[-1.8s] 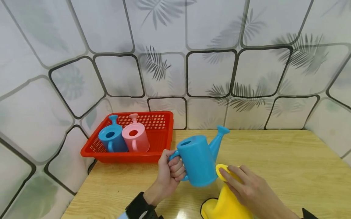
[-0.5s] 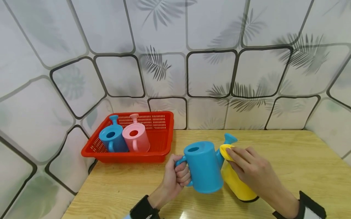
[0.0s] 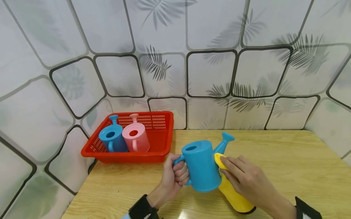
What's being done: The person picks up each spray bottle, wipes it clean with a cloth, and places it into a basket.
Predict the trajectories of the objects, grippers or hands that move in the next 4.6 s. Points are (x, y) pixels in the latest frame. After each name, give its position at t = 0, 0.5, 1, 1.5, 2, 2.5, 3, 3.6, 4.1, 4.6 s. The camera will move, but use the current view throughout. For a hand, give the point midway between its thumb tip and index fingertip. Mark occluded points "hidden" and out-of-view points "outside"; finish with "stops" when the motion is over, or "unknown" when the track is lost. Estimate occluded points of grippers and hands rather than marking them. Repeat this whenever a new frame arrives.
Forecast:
blue plastic watering can: (202, 165) (201, 167) (204, 172) (204, 159) (203, 154) (201, 152) (200, 151) (200, 151) (198, 152) (196, 152)
yellow cloth with black trim: (233, 190) (233, 191) (236, 180) (240, 182) (229, 185) (221, 192) (216, 192) (220, 191) (224, 188) (226, 184)
left hand: (177, 162) (177, 163) (180, 166) (183, 160) (184, 156) (182, 155) (180, 155) (179, 155) (177, 156) (176, 157)
right hand: (221, 166) (221, 166) (230, 157) (236, 159) (225, 165) (211, 177) (206, 184) (212, 176) (218, 167) (223, 162)

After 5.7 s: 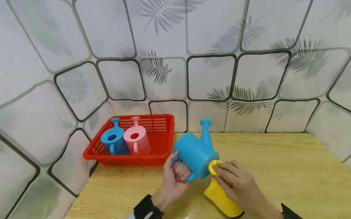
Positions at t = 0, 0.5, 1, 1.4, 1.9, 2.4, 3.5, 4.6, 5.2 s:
blue plastic watering can: (196, 155) (196, 156) (196, 157) (196, 157) (196, 157) (194, 157) (209, 169) (204, 164) (201, 167)
yellow cloth with black trim: (221, 194) (214, 197) (211, 199) (212, 198) (214, 200) (220, 197) (234, 182) (229, 205) (232, 198)
left hand: (175, 160) (175, 161) (175, 162) (176, 162) (174, 162) (173, 162) (196, 180) (193, 180) (190, 181)
right hand: (213, 174) (206, 186) (203, 192) (204, 193) (209, 189) (215, 180) (230, 160) (207, 186) (213, 170)

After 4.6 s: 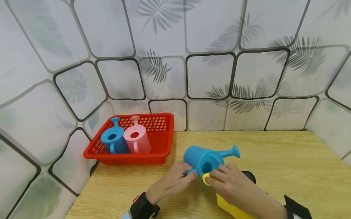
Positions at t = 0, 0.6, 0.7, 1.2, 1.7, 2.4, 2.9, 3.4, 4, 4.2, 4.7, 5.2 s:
blue plastic watering can: (203, 162) (201, 166) (201, 166) (201, 165) (200, 161) (200, 162) (199, 162) (200, 169) (201, 169) (200, 167) (198, 164) (199, 164)
yellow cloth with black trim: (229, 203) (231, 195) (231, 194) (228, 196) (226, 200) (226, 201) (227, 197) (229, 195) (228, 196) (229, 196) (227, 202) (221, 207)
left hand: (192, 178) (190, 179) (191, 179) (190, 178) (187, 175) (185, 174) (185, 174) (188, 182) (188, 182) (188, 181) stops
right hand: (207, 183) (212, 168) (212, 167) (211, 170) (209, 180) (210, 182) (212, 174) (214, 167) (217, 166) (219, 166) (216, 177) (212, 191)

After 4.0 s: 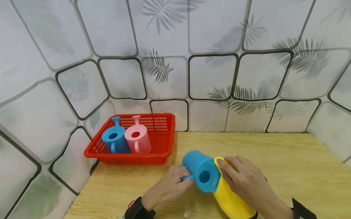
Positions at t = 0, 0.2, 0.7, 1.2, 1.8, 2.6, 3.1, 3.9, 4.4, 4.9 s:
blue plastic watering can: (202, 170) (201, 168) (200, 165) (200, 165) (203, 170) (215, 184) (213, 185) (205, 171) (204, 172) (211, 183)
yellow cloth with black trim: (230, 198) (230, 198) (229, 204) (223, 208) (271, 157) (236, 177) (237, 185) (232, 169) (232, 170) (241, 192)
left hand: (189, 183) (189, 181) (187, 178) (189, 180) (192, 191) (200, 200) (199, 199) (195, 194) (194, 195) (198, 201)
right hand: (219, 167) (221, 167) (218, 178) (213, 193) (263, 139) (205, 163) (205, 175) (211, 199) (210, 195) (209, 182)

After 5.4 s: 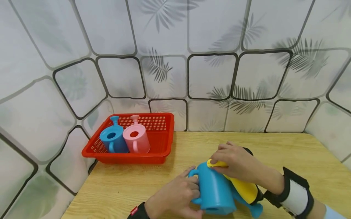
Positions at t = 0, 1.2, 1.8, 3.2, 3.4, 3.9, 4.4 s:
blue plastic watering can: (215, 189) (211, 185) (211, 184) (199, 179) (197, 178) (197, 180) (207, 184)
yellow cloth with black trim: (241, 185) (231, 174) (215, 157) (217, 168) (214, 167) (214, 168) (211, 156)
left hand: (200, 207) (196, 202) (196, 202) (192, 197) (191, 196) (191, 198) (194, 202)
right hand: (213, 167) (214, 159) (210, 162) (212, 198) (214, 203) (214, 201) (215, 179)

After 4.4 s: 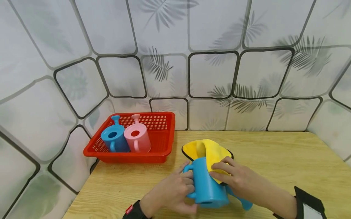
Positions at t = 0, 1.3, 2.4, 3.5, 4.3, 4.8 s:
blue plastic watering can: (208, 183) (211, 184) (200, 176) (201, 178) (208, 184) (210, 185)
yellow cloth with black trim: (212, 155) (209, 149) (219, 164) (218, 163) (214, 154) (211, 152)
left hand: (194, 201) (195, 203) (188, 195) (187, 197) (191, 203) (192, 205)
right hand: (216, 178) (219, 167) (220, 192) (220, 189) (224, 176) (226, 167)

